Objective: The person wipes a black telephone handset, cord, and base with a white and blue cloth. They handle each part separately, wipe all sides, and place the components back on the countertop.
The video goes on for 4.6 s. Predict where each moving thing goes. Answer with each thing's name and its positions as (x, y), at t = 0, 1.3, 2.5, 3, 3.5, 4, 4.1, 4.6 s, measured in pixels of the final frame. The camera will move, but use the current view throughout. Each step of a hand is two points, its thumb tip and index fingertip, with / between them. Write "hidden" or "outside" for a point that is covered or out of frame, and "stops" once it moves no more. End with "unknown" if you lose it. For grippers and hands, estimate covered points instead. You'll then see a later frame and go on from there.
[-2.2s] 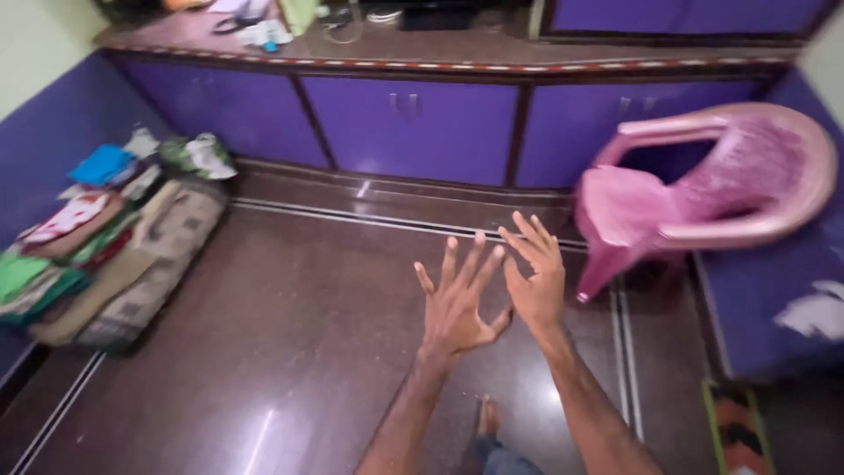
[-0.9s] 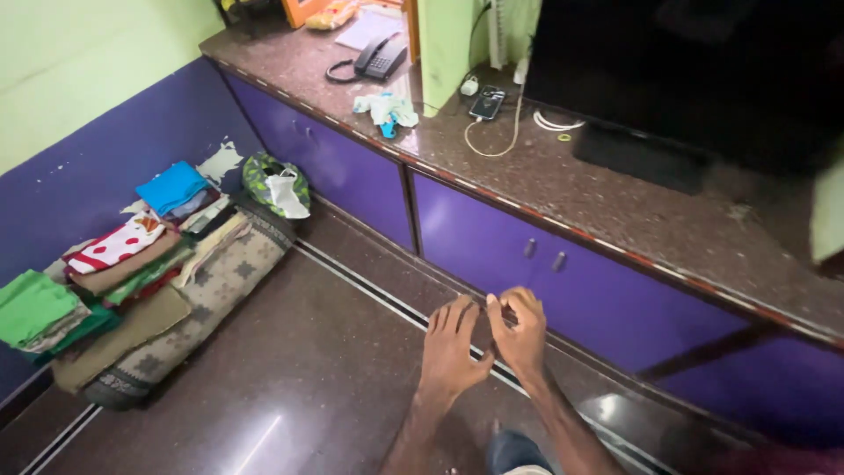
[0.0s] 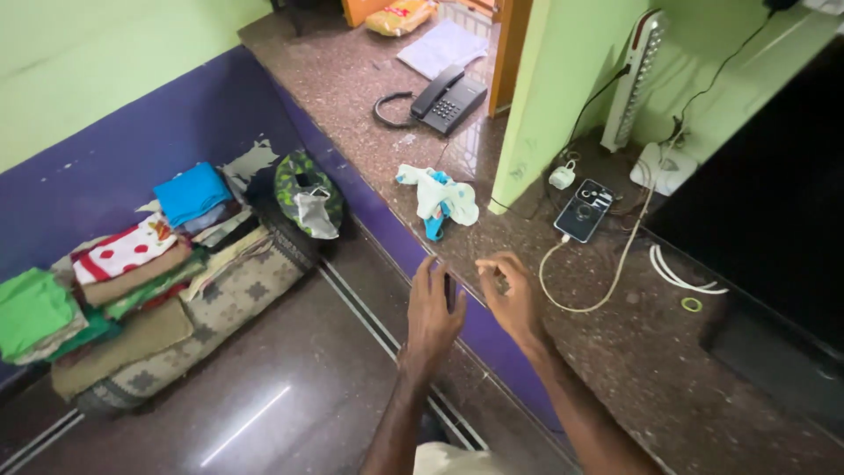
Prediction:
black telephone handset: (435, 92) (438, 91) (402, 134) (401, 133) (395, 136) (360, 147) (356, 154) (336, 162)
black telephone base with keypad: (452, 103) (452, 103) (420, 135) (417, 138) (397, 126) stops
white and blue cloth: (438, 198) (450, 185) (452, 176) (440, 187) (452, 179) (432, 164) (435, 171) (435, 171)
black coiled telephone cord: (384, 108) (384, 108) (356, 176) (359, 170) (371, 186) (385, 176) (383, 182) (366, 191)
left hand: (461, 292)/(444, 260) (431, 109)/(430, 87) (413, 148)/(386, 120) (412, 139)/(388, 135) (368, 131)/(382, 136) (350, 137)/(362, 136) (351, 145)/(360, 143) (331, 135)/(349, 139)
right hand: (481, 272)/(479, 262) (439, 192)/(439, 177) (451, 185)/(453, 171) (436, 199)/(441, 186) (447, 189)/(456, 174) (422, 172)/(430, 166) (398, 153)/(402, 150) (362, 177)/(358, 184)

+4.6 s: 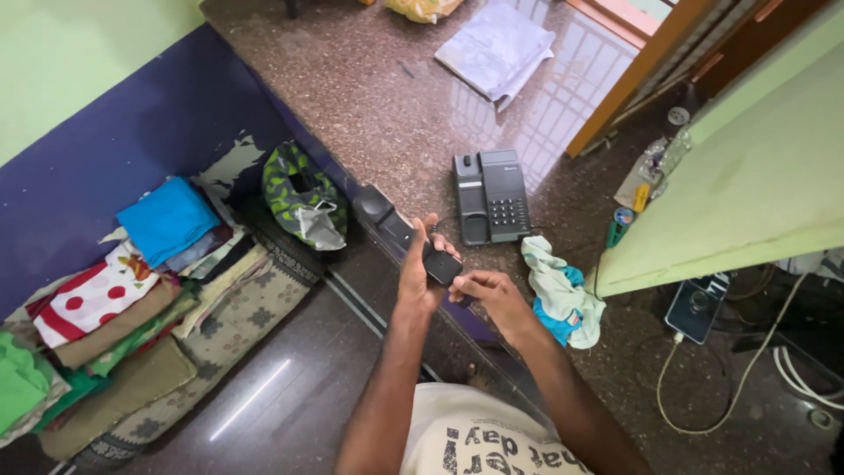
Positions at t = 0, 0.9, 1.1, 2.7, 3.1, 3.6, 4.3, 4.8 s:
black telephone handset: (406, 236) (425, 255) (448, 264) outside outside outside outside outside
white and blue cloth: (561, 293) (552, 279) (556, 297) outside outside outside outside outside
black coiled telephone cord: (463, 298) (474, 266) stops
left hand: (413, 224)/(433, 220) (399, 249)/(440, 246) (424, 254)/(457, 250) (249, 471)/outside outside outside outside outside
right hand: (459, 284)/(452, 291) (540, 272)/(548, 260) (552, 307)/(558, 299) outside outside outside outside outside

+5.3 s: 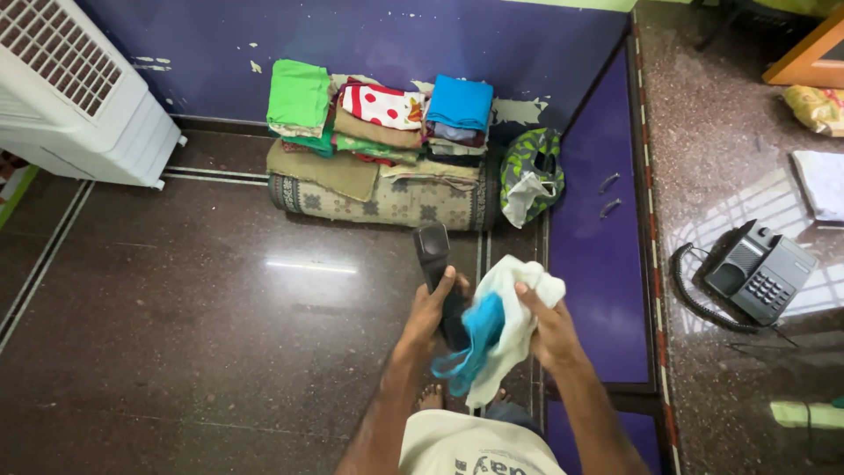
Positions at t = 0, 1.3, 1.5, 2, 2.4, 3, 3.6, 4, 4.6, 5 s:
black telephone handset: (440, 282) (471, 312) (481, 316) (479, 320) (482, 312) (482, 300) (495, 290) (495, 303) (478, 297) (510, 299)
white and blue cloth: (498, 323) (506, 283) (505, 280) (499, 277) (516, 267) (507, 263) (510, 265) (507, 265) (494, 271) (511, 269)
left hand: (449, 270)/(463, 285) (484, 295)/(483, 283) (497, 304)/(496, 291) (494, 305)/(492, 293) (493, 300)/(488, 293) (491, 295)/(479, 279) (487, 308)/(479, 276) (482, 314)/(481, 288) (491, 308)/(478, 290) (514, 332)/(492, 285)
right hand: (514, 293)/(505, 281) (488, 295)/(490, 279) (494, 281)/(493, 270) (486, 290)/(486, 267) (516, 267)/(506, 261) (514, 248)/(499, 247) (526, 246)/(513, 252) (532, 243)/(528, 262) (497, 273)/(503, 257) (557, 251)/(541, 249)

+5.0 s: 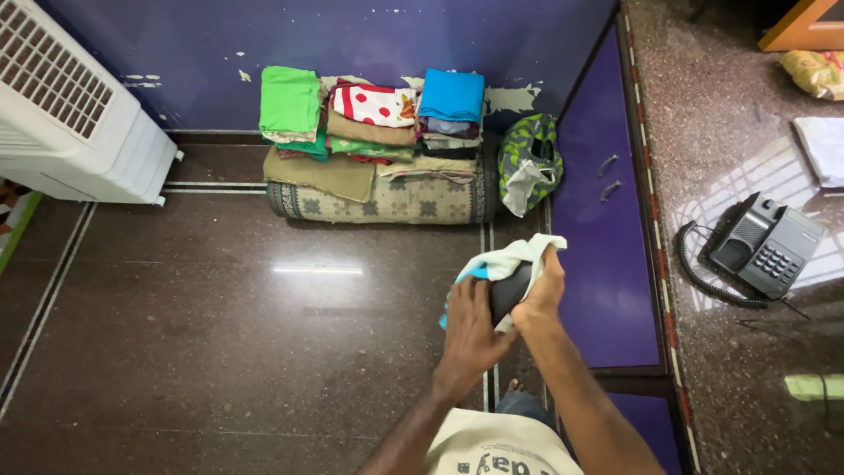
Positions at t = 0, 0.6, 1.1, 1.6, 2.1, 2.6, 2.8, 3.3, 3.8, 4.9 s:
black telephone handset: (508, 293) (511, 309) (513, 304) (495, 385) (507, 469) outside outside outside outside outside
white and blue cloth: (506, 263) (520, 269) (517, 270) (500, 319) (483, 387) (447, 441) (419, 465) outside outside outside
left hand: (514, 326)/(488, 280) (520, 357)/(476, 345) (519, 334)/(494, 300) (508, 393)/(504, 382) (521, 467)/outside outside/(450, 466) outside outside outside outside
right hand: (551, 241)/(536, 241) (571, 246)/(553, 251) (563, 250)/(541, 253) (527, 310)/(518, 297) (497, 351)/(486, 357) (452, 427)/(447, 411) (424, 444)/(422, 435) (410, 456)/(389, 446) (352, 474)/(354, 455) outside

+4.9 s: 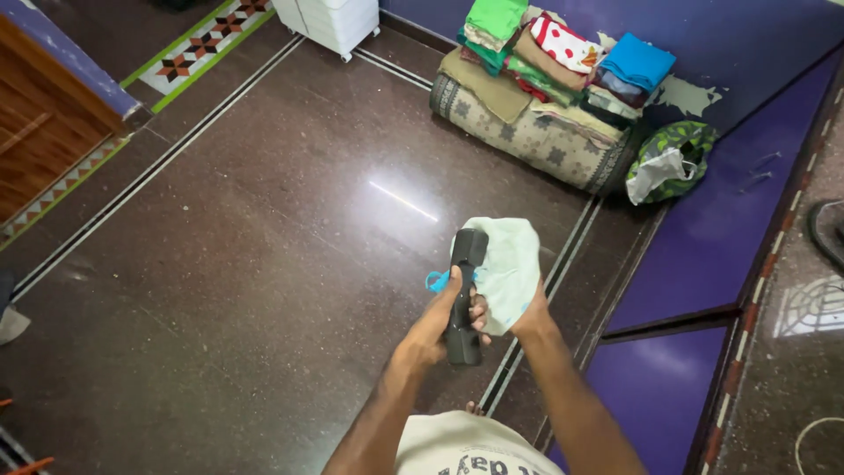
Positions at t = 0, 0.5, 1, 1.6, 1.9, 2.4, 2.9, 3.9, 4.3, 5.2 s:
black telephone handset: (464, 296) (472, 299) (451, 280) (455, 280) (407, 236) (408, 246) (406, 234) (433, 271) (432, 250) (406, 266)
white and blue cloth: (504, 267) (481, 254) (478, 278) (469, 244) (445, 261) (425, 238) (432, 255) (438, 323) (449, 294) (439, 301)
left hand: (456, 269)/(473, 297) (466, 268)/(480, 299) (466, 274)/(451, 267) (429, 266)/(465, 261) (368, 249)/(428, 232) (376, 256)/(422, 237) (376, 256)/(423, 235) (440, 240)/(434, 241) (447, 229)/(442, 226) (388, 216)/(385, 219)
right hand: (528, 245)/(487, 252) (495, 235)/(485, 230) (473, 266)/(462, 265) (465, 244)/(457, 253) (425, 299)/(422, 269) (417, 271)/(414, 253) (421, 284)/(420, 255) (433, 305)/(422, 292) (436, 280)/(434, 274) (434, 292)/(428, 283)

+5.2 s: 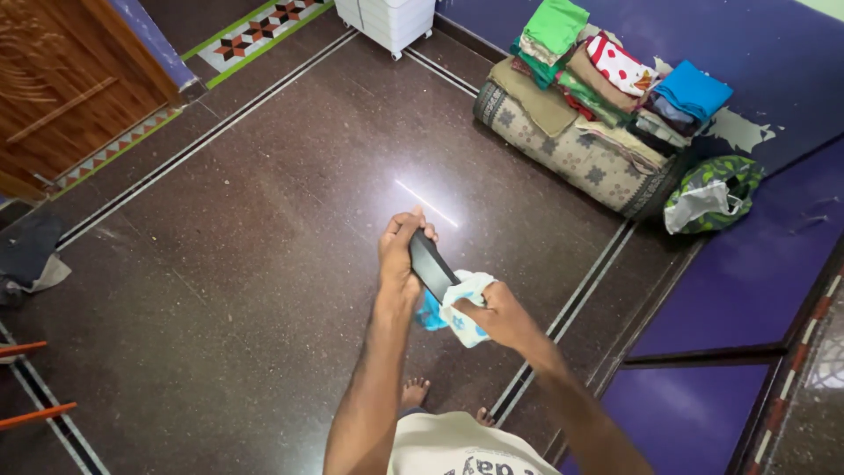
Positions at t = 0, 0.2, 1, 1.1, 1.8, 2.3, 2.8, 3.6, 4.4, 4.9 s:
black telephone handset: (433, 269) (433, 268) (456, 255) (459, 255) (454, 265) (470, 260) (472, 260) (470, 256) (449, 263) (419, 246)
white and blue cloth: (462, 307) (460, 318) (473, 332) (472, 338) (469, 341) (471, 332) (474, 332) (491, 323) (463, 330) (452, 314)
left hand: (421, 218)/(417, 221) (405, 217)/(413, 220) (457, 242)/(460, 228) (454, 240)/(462, 232) (438, 238)/(463, 239) (442, 235)/(478, 237) (450, 243)/(482, 246) (453, 238)/(481, 239) (409, 226)/(461, 243) (368, 216)/(424, 224)
right hand: (457, 298)/(452, 289) (455, 308)/(452, 307) (461, 271)/(470, 293) (462, 271)/(464, 284) (459, 287)/(453, 292) (465, 287)/(464, 278) (479, 270)/(471, 282) (488, 253)/(477, 264) (457, 306)/(452, 302) (465, 274)/(453, 286)

